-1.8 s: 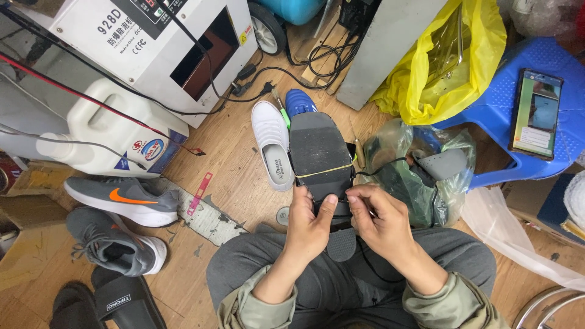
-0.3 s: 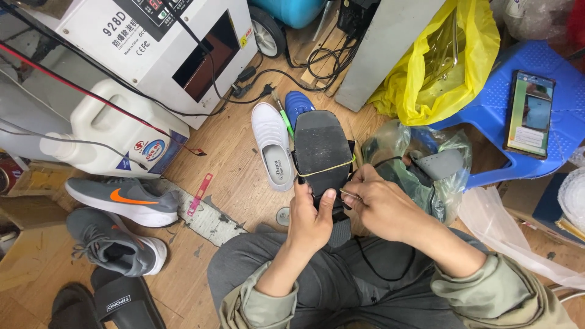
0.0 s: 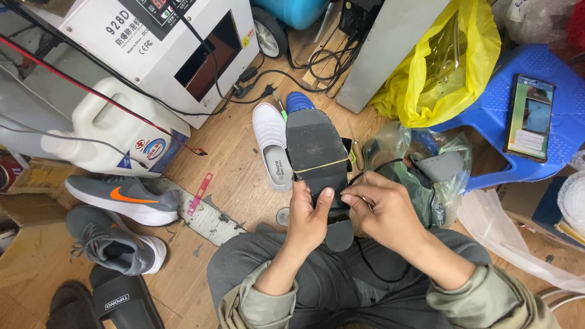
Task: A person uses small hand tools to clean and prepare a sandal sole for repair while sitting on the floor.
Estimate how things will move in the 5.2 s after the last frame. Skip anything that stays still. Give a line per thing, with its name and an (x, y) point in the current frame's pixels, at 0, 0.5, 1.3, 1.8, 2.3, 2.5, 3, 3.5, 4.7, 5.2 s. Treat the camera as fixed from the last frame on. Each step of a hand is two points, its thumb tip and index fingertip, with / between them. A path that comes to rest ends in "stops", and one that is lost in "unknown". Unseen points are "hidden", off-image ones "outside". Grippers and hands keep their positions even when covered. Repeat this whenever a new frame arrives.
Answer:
metal tweezers: (357, 199) (422, 216) (393, 205) (399, 216) (405, 234) (410, 247) (392, 240) (392, 237) (396, 259) (355, 314)
left hand: (329, 189)/(323, 173) (322, 193)/(320, 174) (325, 193)/(323, 171) (324, 194)/(319, 170) (324, 197)/(321, 170) (324, 197)/(329, 179) (326, 197)/(332, 179) (324, 191)/(320, 168) (323, 197)/(324, 187) (318, 194)/(315, 175)
right hand: (348, 194)/(343, 197) (436, 211)/(405, 214) (395, 206)/(380, 206) (396, 218)/(381, 219) (403, 237)/(385, 234) (400, 256)/(389, 244) (381, 250)/(372, 236) (396, 237)/(376, 236) (385, 259)/(379, 253) outside/(362, 319)

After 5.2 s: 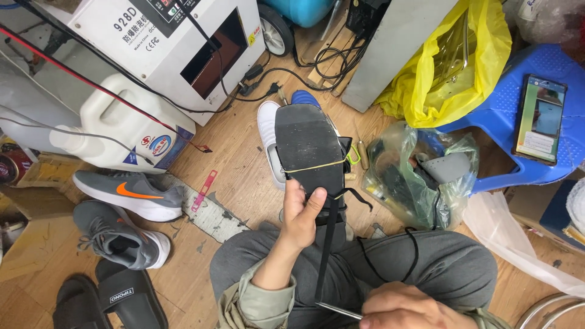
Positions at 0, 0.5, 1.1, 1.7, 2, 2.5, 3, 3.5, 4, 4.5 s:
black sandal with rubber bands: (316, 175) (322, 178) (324, 178) (308, 170) (304, 171) (318, 178) (320, 180) (324, 180) (328, 183) (328, 182)
metal tweezers: (356, 316) (381, 263) (389, 258) (400, 318) (452, 275) (383, 243) (385, 226) (400, 204) stops
left hand: (322, 193)/(318, 174) (321, 195)/(325, 170) (323, 195)/(325, 183) (313, 184)/(311, 169) (311, 186)/(306, 171) (318, 193)/(322, 171) (322, 194)/(322, 174) (328, 195)/(329, 187) (341, 201)/(334, 185) (345, 212)/(335, 186)
right hand: outside/(364, 321) (377, 273)/(372, 265) (378, 260)/(374, 252) (419, 326)/(408, 322) (438, 283)/(428, 275) (382, 251)/(372, 245) (395, 227)/(380, 227) (416, 201)/(399, 199) (416, 198)/(399, 194) (414, 203)/(397, 198)

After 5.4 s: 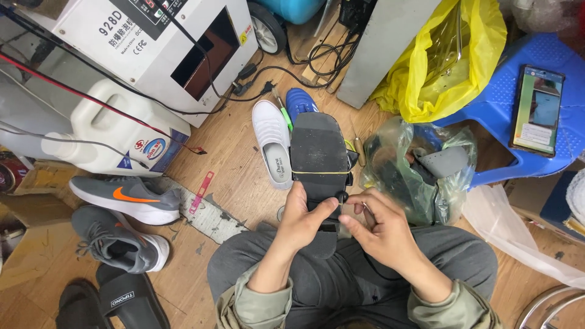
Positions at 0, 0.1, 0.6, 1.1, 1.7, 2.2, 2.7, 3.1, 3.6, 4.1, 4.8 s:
metal tweezers: (366, 208) (375, 201) (354, 222) (346, 223) (362, 218) (355, 219) (348, 232) (347, 210) (344, 201) (357, 192) (394, 229)
left hand: (336, 201)/(327, 185) (337, 201)/(328, 185) (339, 197)/(328, 179) (339, 196)/(332, 185) (339, 201)/(331, 190) (337, 205)/(329, 189) (332, 198)/(324, 184) (327, 190)/(318, 183) (324, 188)/(309, 172) (322, 187)/(318, 178) (314, 210)/(324, 187)
right hand: (346, 214)/(348, 202) (357, 199)/(356, 199) (345, 203)/(340, 203) (346, 203)/(346, 202) (355, 211)/(351, 217) (344, 217)/(345, 210) (334, 212)/(332, 200) (337, 207)/(335, 207) (341, 208)/(340, 214) (342, 196)/(349, 188) (396, 242)/(385, 231)

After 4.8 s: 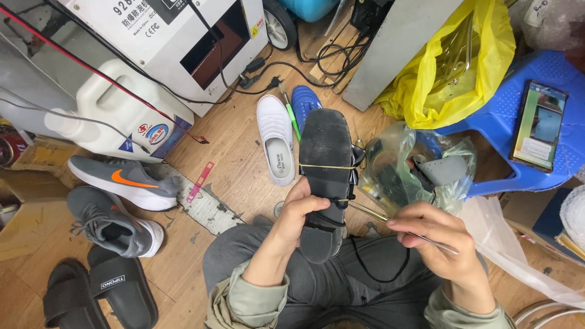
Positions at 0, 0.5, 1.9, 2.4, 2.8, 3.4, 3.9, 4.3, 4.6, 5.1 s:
black sandal with rubber bands: (326, 183) (330, 185) (336, 186) (336, 190) (337, 190) (340, 189) (326, 180) (331, 185) (335, 186) (324, 182)
metal tweezers: (402, 228) (403, 231) (418, 248) (399, 253) (398, 258) (403, 251) (411, 245) (404, 231) (406, 230) (408, 249)
left hand: (322, 205)/(333, 183) (322, 208)/(339, 186) (326, 207)/(340, 190) (322, 208)/(340, 195) (322, 207)/(340, 196) (325, 211)/(345, 195) (323, 211)/(337, 175) (327, 220)/(338, 177) (332, 220)/(342, 179) (325, 216)/(336, 180)
right hand: (404, 241)/(393, 229) (404, 242)/(392, 233) (416, 259)/(401, 250) (403, 269)/(388, 254) (400, 273)/(385, 258) (409, 256)/(396, 247) (424, 248)/(408, 245) (427, 226)/(404, 223) (418, 224)/(410, 208) (419, 249)/(406, 241)

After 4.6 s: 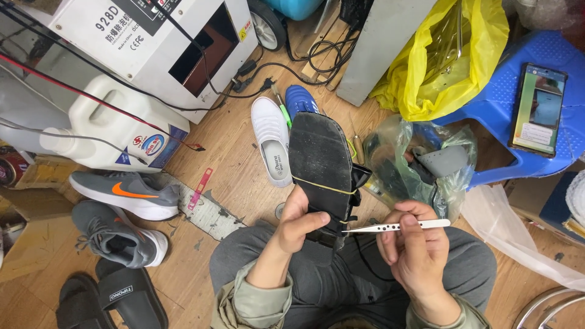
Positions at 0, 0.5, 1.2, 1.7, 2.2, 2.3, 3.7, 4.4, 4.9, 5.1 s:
black sandal with rubber bands: (324, 186) (313, 182) (324, 186) (320, 183) (318, 184) (320, 184) (310, 182) stops
metal tweezers: (397, 227) (399, 246) (375, 260) (400, 261) (385, 271) (383, 274) (398, 265) (385, 223) (379, 236) (395, 247)
left hand: (322, 219)/(331, 177) (315, 217)/(325, 179) (314, 212)/(335, 188) (318, 212)/(331, 179) (315, 217)/(330, 176) (315, 215)/(331, 176) (312, 213)/(319, 171) stops
right hand: (409, 219)/(399, 204) (411, 245)/(396, 238) (372, 273)/(369, 261) (402, 262)/(392, 257) (392, 305)/(379, 280) (380, 303)/(373, 282) (408, 265)/(391, 261) (410, 219)/(388, 215) (397, 229)/(382, 231) (407, 242)/(392, 242)

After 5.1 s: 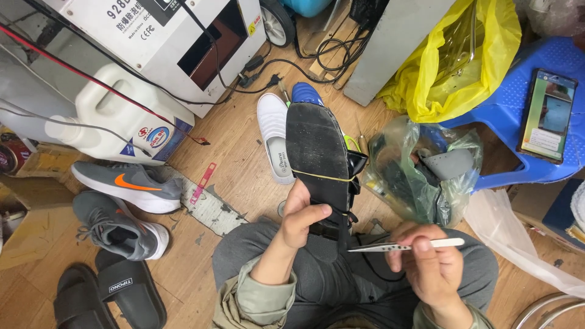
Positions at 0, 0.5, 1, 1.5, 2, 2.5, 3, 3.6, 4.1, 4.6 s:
metal tweezers: (405, 246) (396, 223) (392, 223) (392, 261) (406, 302) (392, 228) (394, 231) (368, 291) (397, 239) (390, 228)
right hand: (417, 242)/(401, 241) (420, 223)/(404, 218) (413, 222)/(399, 217) (409, 263)/(397, 258) (425, 312)/(417, 304) (418, 227)/(400, 221) (415, 232)/(400, 228) (381, 289)/(370, 286) (420, 242)/(405, 234) (385, 231)/(379, 220)

